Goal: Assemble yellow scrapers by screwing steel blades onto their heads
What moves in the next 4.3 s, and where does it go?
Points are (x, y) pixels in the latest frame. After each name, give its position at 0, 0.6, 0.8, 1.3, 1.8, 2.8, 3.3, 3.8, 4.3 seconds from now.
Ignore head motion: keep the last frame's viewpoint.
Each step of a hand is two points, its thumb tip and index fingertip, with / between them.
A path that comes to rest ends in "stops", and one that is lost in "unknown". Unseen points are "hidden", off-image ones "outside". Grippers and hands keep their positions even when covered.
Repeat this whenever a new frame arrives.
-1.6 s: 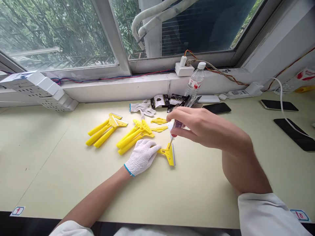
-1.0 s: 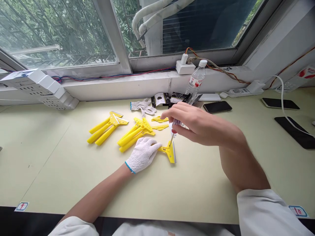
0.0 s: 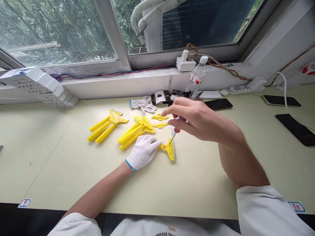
red and purple handled screwdriver: (176, 131) (174, 129) (177, 128) (176, 130) (177, 128) (177, 129) (178, 130) (175, 133) (183, 116)
left hand: (156, 146)/(162, 143) (156, 146)/(162, 143) (156, 146)/(162, 143) (156, 146)/(162, 143) (155, 146)/(162, 143) (155, 147)/(162, 143) (155, 147)/(162, 143) (164, 147)/(169, 144) (162, 147)/(168, 144)
right hand: (170, 121)/(163, 121) (166, 115)/(170, 121) (174, 114)/(171, 113) (170, 126)/(171, 128) (173, 115)/(177, 113) (181, 123)/(172, 119) (179, 124)/(169, 122) (178, 128)/(171, 121) (183, 89)/(185, 92)

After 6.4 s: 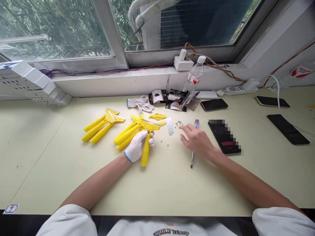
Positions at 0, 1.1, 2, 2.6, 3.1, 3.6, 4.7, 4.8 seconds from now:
red and purple handled screwdriver: (194, 143) (194, 143) (194, 143) (194, 143) (194, 143) (194, 143) (192, 135) (191, 130)
yellow scraper body: (147, 141) (147, 142) (148, 142) (153, 152) (153, 155) (155, 157) (156, 145) (157, 144)
small metal screw: (161, 141) (172, 140) hidden hidden hidden hidden hidden hidden
small metal screw: (168, 145) (168, 145) (177, 129) hidden hidden hidden hidden hidden
left hand: (149, 131)/(151, 130) (150, 130)/(152, 130) (150, 131)/(153, 131) (159, 142)/(161, 147) (163, 146)/(162, 151) (164, 155)/(168, 150) (153, 148)/(164, 144) (152, 148)/(164, 146)
right hand: (182, 134)/(180, 129) (177, 145)/(173, 145) (182, 132)/(179, 136) (166, 134)/(163, 138) (167, 141)/(163, 144) (177, 124)/(177, 126) (185, 116)/(189, 121) (189, 108)/(194, 115)

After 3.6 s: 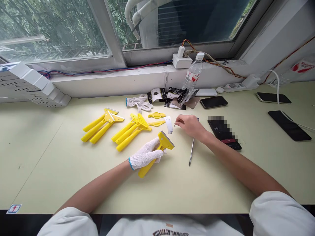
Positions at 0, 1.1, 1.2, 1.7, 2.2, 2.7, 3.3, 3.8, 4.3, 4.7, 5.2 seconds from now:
red and purple handled screwdriver: (193, 140) (191, 133) (190, 128) (185, 124) (184, 124) (184, 137) (177, 142) (177, 147) (177, 143) (177, 138) (174, 136)
yellow scraper body: (155, 156) (156, 144) (156, 143) (153, 146) stops
left hand: (164, 154)/(168, 148) (153, 147)/(163, 143) (152, 147)/(163, 145) (158, 148)/(164, 146) stops
right hand: (176, 123)/(176, 124) (183, 114)/(188, 119) (188, 106)/(192, 113) (189, 104)/(192, 111) (188, 106)/(192, 111) (184, 128)/(193, 133) (179, 143)/(189, 141) (189, 148)/(183, 157) (193, 140)/(176, 147) (182, 129)/(183, 122) (184, 127)/(182, 114)

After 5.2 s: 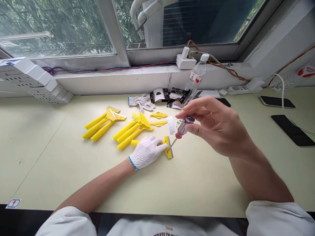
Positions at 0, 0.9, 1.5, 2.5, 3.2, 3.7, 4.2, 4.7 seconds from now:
red and purple handled screwdriver: (178, 136) (182, 139) (185, 135) (186, 136) (181, 135) (181, 143) (176, 142) (178, 147)
left hand: (160, 147)/(165, 146) (160, 147)/(165, 146) (159, 147)/(166, 146) (159, 147)/(165, 146) (166, 153)/(166, 147) stops
right hand: (188, 127)/(187, 114) (187, 135)/(184, 133) (186, 124)/(186, 116) (190, 122)/(196, 126) (183, 120)/(188, 125) (186, 137)/(186, 136) (174, 143)/(179, 141) (189, 146)/(182, 154)

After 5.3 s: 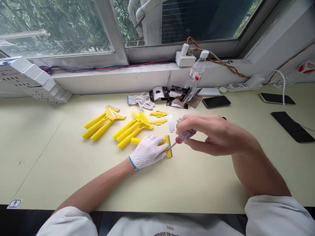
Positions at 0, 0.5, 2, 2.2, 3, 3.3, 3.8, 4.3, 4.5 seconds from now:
red and purple handled screwdriver: (179, 140) (178, 139) (177, 144) (176, 144) (178, 141) (178, 143) (186, 136) (211, 123) (223, 117)
left hand: (165, 152)/(167, 146) (165, 152)/(167, 146) (166, 152)/(166, 147) (166, 152)/(167, 146) (166, 152)/(166, 147) (165, 152)/(167, 147) (165, 153)/(168, 146) (173, 143)/(171, 145) (175, 128)/(175, 131)
right hand: (188, 138)/(181, 141) (187, 135)/(181, 136) (181, 149)/(182, 144) (186, 142)/(178, 143) (180, 140)/(185, 135) (186, 141)/(183, 138) (197, 129)/(197, 121) unknown

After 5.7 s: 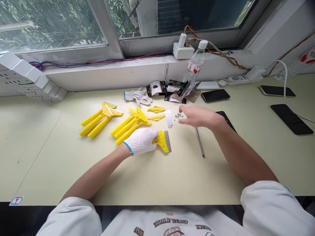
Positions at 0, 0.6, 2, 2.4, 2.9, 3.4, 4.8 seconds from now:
yellow scraper body: (153, 141) (139, 141) (139, 138) (139, 138) (139, 138) (139, 138) (131, 129)
yellow blade clamp plate: (164, 142) (166, 146) (192, 110) (179, 113) (157, 115) (155, 118) (155, 118)
steel scraper blade: (168, 141) (169, 144) (192, 111) (181, 114) (171, 118) stops
left hand: (153, 144)/(154, 141) (147, 134)/(141, 136) (179, 118)/(178, 118) (175, 118)/(177, 118) (150, 110)/(150, 114) (152, 126)/(146, 125) (112, 119)/(103, 117)
right hand: (181, 122)/(181, 115) (173, 140)/(168, 139) (201, 114)/(205, 111) (189, 116)/(192, 115) (172, 119)/(171, 112) (168, 124)/(169, 121) (189, 114)/(195, 109)

